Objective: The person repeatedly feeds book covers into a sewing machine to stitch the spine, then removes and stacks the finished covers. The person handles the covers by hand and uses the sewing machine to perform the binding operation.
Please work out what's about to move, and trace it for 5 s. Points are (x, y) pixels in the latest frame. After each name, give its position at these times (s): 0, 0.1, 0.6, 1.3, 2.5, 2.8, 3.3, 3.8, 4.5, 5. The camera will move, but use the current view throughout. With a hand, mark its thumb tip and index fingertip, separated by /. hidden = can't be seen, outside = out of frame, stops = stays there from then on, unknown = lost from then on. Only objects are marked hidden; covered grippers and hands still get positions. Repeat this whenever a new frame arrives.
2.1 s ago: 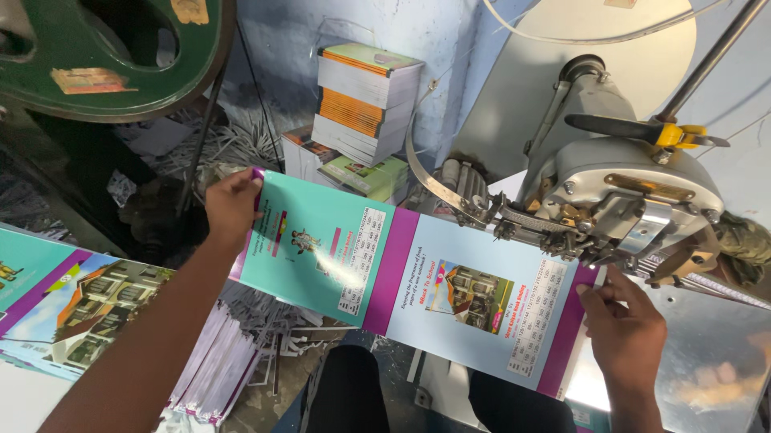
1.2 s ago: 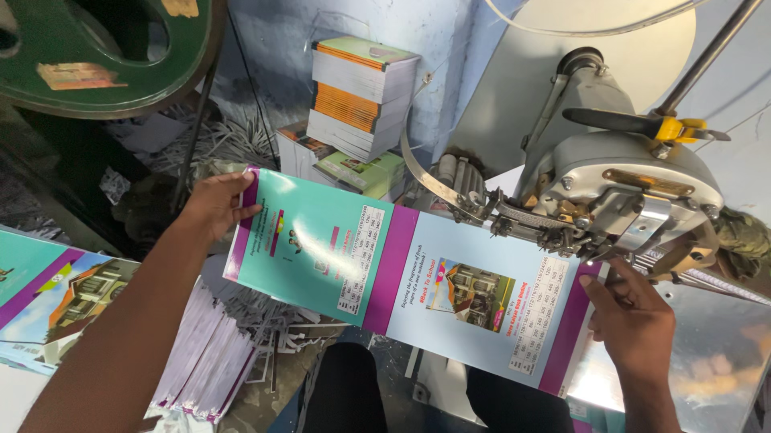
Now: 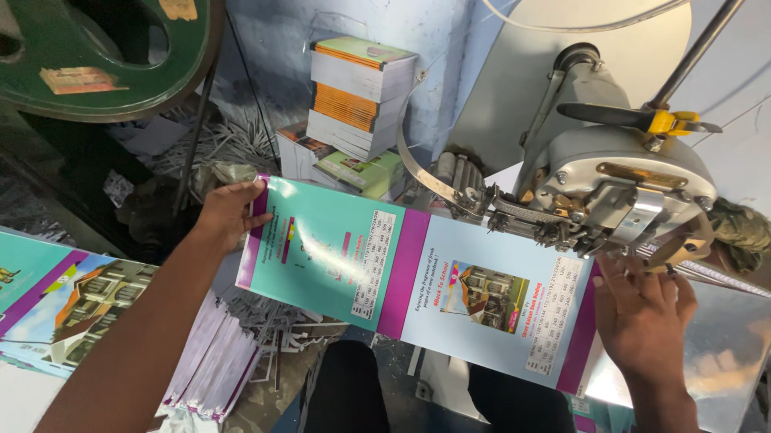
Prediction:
teal and blue notebook with purple bands: (404, 274) (406, 276) (407, 276) (433, 282) (458, 289) (487, 297) (512, 303) (514, 305) (557, 318) (594, 323)
left hand: (259, 184)/(264, 187) (261, 185)/(265, 188) (262, 185)/(267, 188) (288, 191)/(286, 192) (307, 196)/(300, 200) (329, 203)/(321, 207) (351, 208)/(342, 212) (353, 209)/(345, 214) (392, 220)/(384, 224) (424, 231)/(416, 228)
right hand: (599, 288)/(603, 260) (602, 288)/(605, 262) (606, 286)/(608, 261) (596, 288)/(602, 251) (619, 289)/(633, 259) (581, 284)/(594, 251) (606, 291)/(620, 252) (609, 293)/(624, 255) (563, 284)/(601, 250) (599, 290)/(625, 252)

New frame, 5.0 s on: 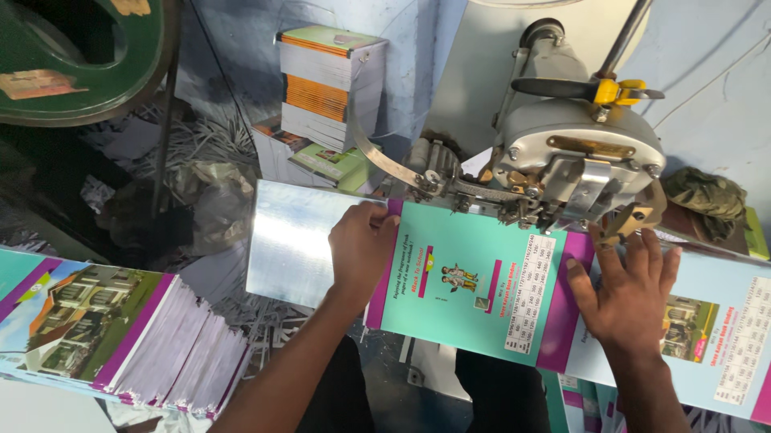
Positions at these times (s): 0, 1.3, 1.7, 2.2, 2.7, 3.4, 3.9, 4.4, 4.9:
teal and blue notebook with purple bands: (565, 302) (619, 309) (639, 311) (653, 313) (660, 314) (705, 327) (714, 329) (715, 327) (734, 337)
left hand: (395, 219)/(386, 216) (428, 228)/(421, 225) (441, 242)/(451, 232) (455, 251)/(466, 240) (460, 251)/(471, 242) (494, 262)/(510, 249) (499, 263)/(514, 251) (502, 262)/(515, 251) (529, 261)/(542, 248)
right hand: (571, 269)/(596, 229) (538, 270)/(566, 229) (561, 272)/(590, 230) (575, 274)/(599, 230) (577, 270)/(611, 239) (556, 270)/(578, 229) (564, 273)/(584, 229) (571, 276)/(597, 236) (718, 326)/(706, 260)

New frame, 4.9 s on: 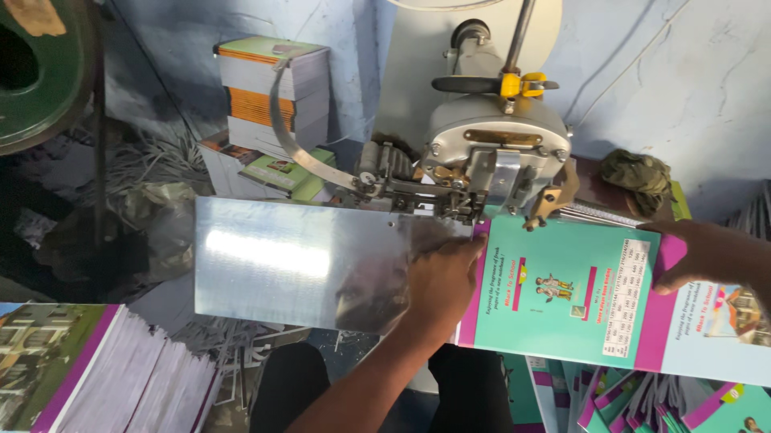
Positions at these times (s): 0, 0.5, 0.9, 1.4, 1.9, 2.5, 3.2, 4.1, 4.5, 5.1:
teal and blue notebook with purple bands: (660, 303) (677, 314) (758, 350) outside outside outside outside outside outside hidden
left hand: (475, 252)/(485, 238) (491, 262)/(498, 234) (498, 273)/(499, 236) (498, 279)/(498, 239) (503, 284)/(500, 241) (505, 287)/(502, 242) (494, 289)/(495, 247) (357, 282)/(355, 259) (301, 292)/(299, 271) (169, 331)/(165, 319)
right hand: (656, 295)/(642, 234) (689, 285)/(692, 274) (758, 360)/(759, 342) outside outside (712, 412)/(721, 388) (676, 322)/(689, 300) (436, 287)/(439, 256) (350, 271)/(347, 246) (277, 276)/(280, 235)

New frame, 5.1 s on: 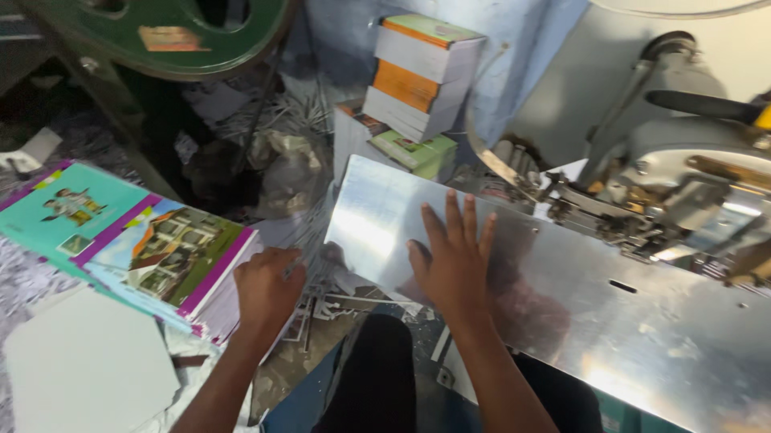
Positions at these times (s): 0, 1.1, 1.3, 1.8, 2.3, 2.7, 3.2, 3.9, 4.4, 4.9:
teal and blue notebook with purple bands: (117, 229) (117, 229) (108, 234) (114, 237) (120, 245) (123, 260) (155, 272) (238, 241) (262, 244) (267, 243)
left hand: (301, 266)/(299, 254) (194, 292)/(155, 279) (223, 326)/(194, 280) (204, 324)/(202, 304) (216, 327)/(212, 312) (223, 331)/(217, 317) (277, 350)/(267, 331) (310, 225)/(304, 173) (333, 225)/(327, 200) (336, 219)/(336, 197)
right hand: (410, 245)/(425, 208) (409, 248)/(427, 212) (408, 248)/(425, 213) (410, 248)/(427, 214) (305, 266)/(310, 247) (248, 299)/(252, 311) (281, 295)/(284, 280) (370, 255)/(370, 232) (395, 259)/(400, 237) (393, 256)/(401, 231)

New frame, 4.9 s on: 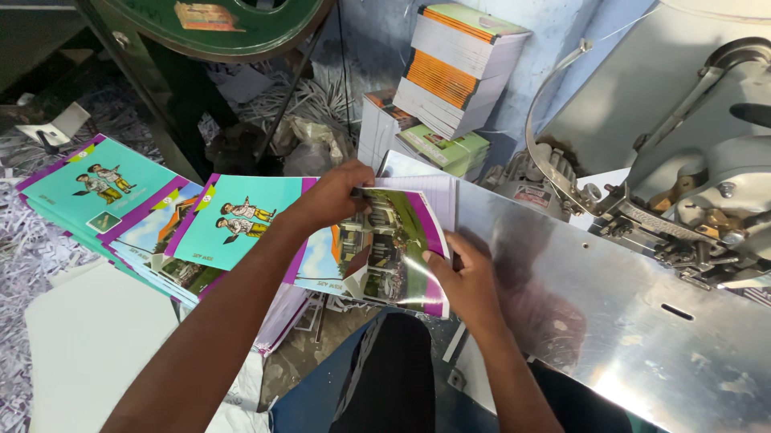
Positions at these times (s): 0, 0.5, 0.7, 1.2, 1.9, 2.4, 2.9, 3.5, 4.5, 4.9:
teal and blue notebook with purple bands: (301, 231) (312, 234) (328, 238) (369, 254) (381, 259) (383, 254) (381, 240) (331, 233) (284, 234) (273, 212)
left hand: (366, 211)/(368, 188) (384, 220)/(389, 195) (399, 231)/(403, 206) (351, 181)/(338, 192) (253, 156)/(253, 176) (231, 208)/(244, 217) (173, 220)/(176, 195) (139, 166)/(127, 144) (107, 149)/(96, 130) (94, 139)/(81, 118)
right hand: (427, 254)/(435, 228) (439, 280)/(437, 276) (462, 295)/(459, 286) (536, 322)/(536, 308) (558, 327)/(551, 312) (558, 318)/(551, 306) (569, 307)/(552, 303) (666, 293)/(555, 296) (530, 318)/(505, 295) (503, 283)/(487, 266)

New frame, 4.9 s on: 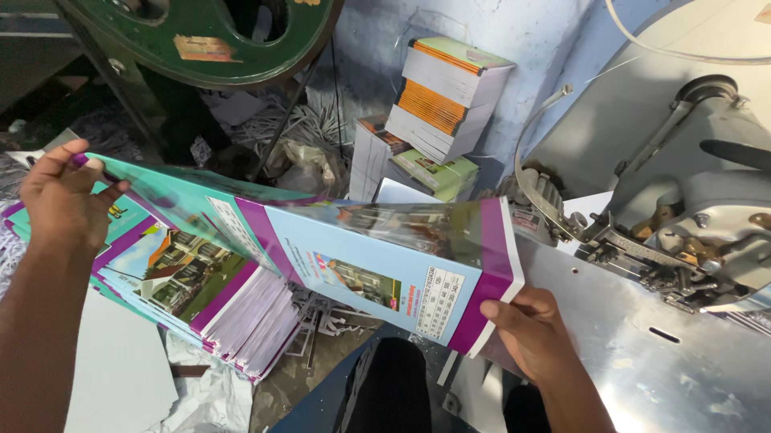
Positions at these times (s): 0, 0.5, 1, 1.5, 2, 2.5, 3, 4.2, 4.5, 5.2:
teal and blue notebook with purple bands: (269, 238) (286, 189) (290, 159) (283, 168) (343, 206) (340, 212) (341, 214) (396, 248) (426, 259) (474, 277)
left hand: (95, 166)/(83, 146) (115, 96)/(105, 75) (131, 49)/(123, 25) (133, 68)/(124, 52) (228, 100)/(227, 88) (235, 107)/(239, 98) (239, 112)/(244, 104) (291, 148)/(296, 140) (315, 157)/(320, 150) (352, 169)/(357, 161)
right hand: (493, 308)/(478, 291) (495, 267)/(486, 248) (484, 243)/(480, 220) (469, 227)/(466, 205) (511, 262)/(503, 247) (502, 275)/(498, 294) (500, 281)/(508, 301) (516, 302)/(566, 266) (552, 316)/(607, 282) (619, 340)/(695, 309)

